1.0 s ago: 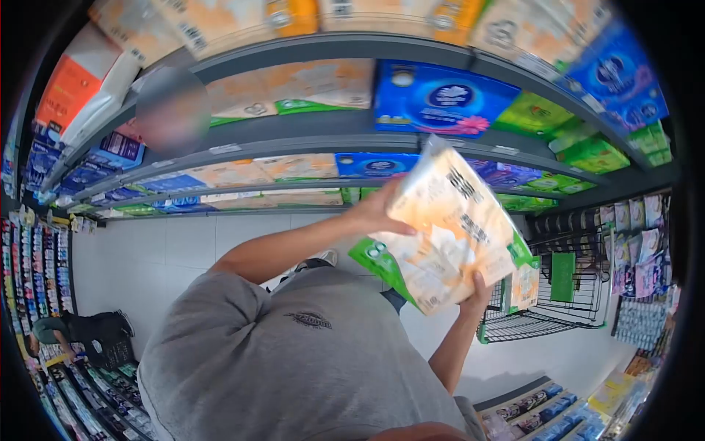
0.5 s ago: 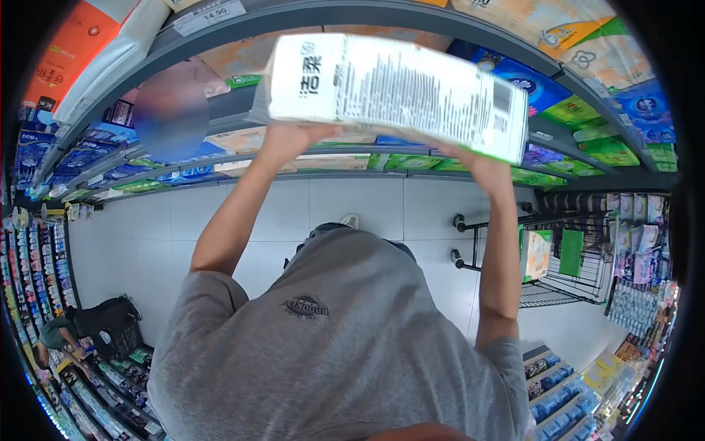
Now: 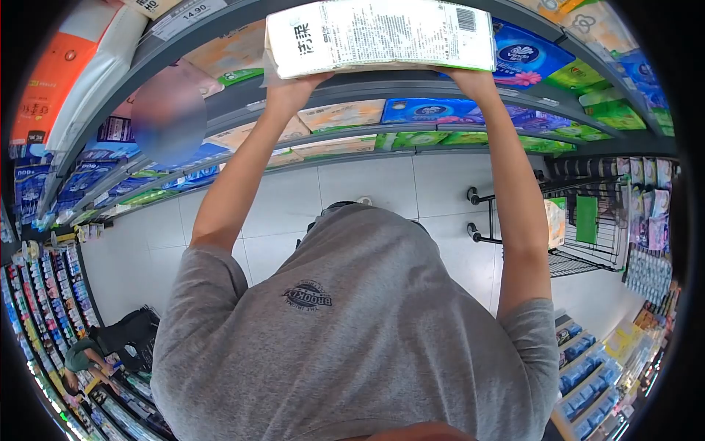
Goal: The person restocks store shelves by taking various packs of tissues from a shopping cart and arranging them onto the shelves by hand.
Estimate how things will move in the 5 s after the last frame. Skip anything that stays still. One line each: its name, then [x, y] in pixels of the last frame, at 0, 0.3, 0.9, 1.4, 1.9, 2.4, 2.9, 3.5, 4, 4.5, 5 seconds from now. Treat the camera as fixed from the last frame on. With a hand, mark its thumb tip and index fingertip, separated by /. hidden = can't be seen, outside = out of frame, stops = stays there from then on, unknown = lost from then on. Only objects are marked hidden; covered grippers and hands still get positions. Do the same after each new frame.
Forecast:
peach and green tissue pack: [554, 223] [554, 223] [554, 223] [554, 223] [554, 223] [554, 223] [554, 223] [556, 225] [556, 226] [567, 231] [585, 229]
left hand: [331, 73]/[322, 54] [347, 68]/[326, 52] [347, 67]/[336, 64] [348, 68]/[330, 58] [340, 94]/[321, 74] [325, 195]/[325, 195] [523, 187]/[526, 182] [544, 207]/[537, 198] [544, 211]/[538, 202] [559, 219]/[555, 211] [603, 188]/[595, 197]
right hand: [431, 65]/[440, 42] [439, 63]/[449, 48] [423, 61]/[461, 51] [392, 81]/[400, 69] [448, 133]/[457, 116] [432, 292]/[429, 300] [550, 229]/[546, 227] [546, 233]/[534, 232] [546, 233]/[535, 232] [553, 239]/[546, 233] [567, 249]/[563, 235]

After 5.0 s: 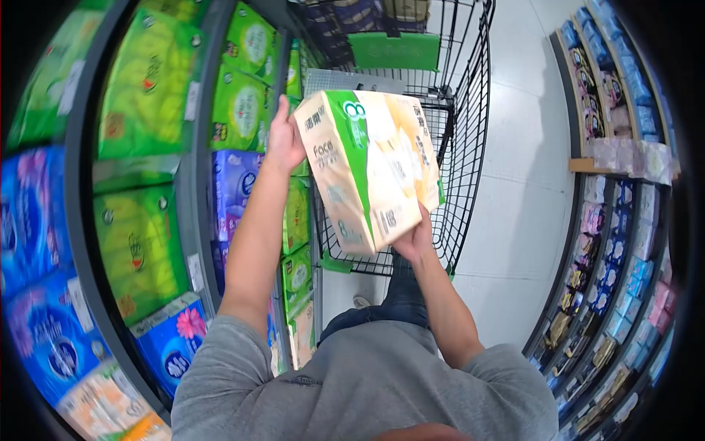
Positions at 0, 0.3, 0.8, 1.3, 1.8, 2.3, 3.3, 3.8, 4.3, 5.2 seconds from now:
peach and green tissue pack: [372, 168] [329, 284] [255, 407] outside outside outside outside [232, 436] stops
left hand: [282, 99]/[316, 101] [247, 282]/[251, 237] [256, 439]/[221, 413] outside outside outside outside/[245, 437] [241, 436]/[241, 432] [339, 413]/[341, 417] [228, 382]/[214, 376]
right hand: [417, 201]/[393, 191] [401, 294]/[381, 268] [305, 415]/[299, 383] outside outside [240, 436]/[232, 431] [247, 440]/[229, 436] [256, 434]/[238, 431] [458, 364]/[462, 366] [384, 370]/[388, 364]

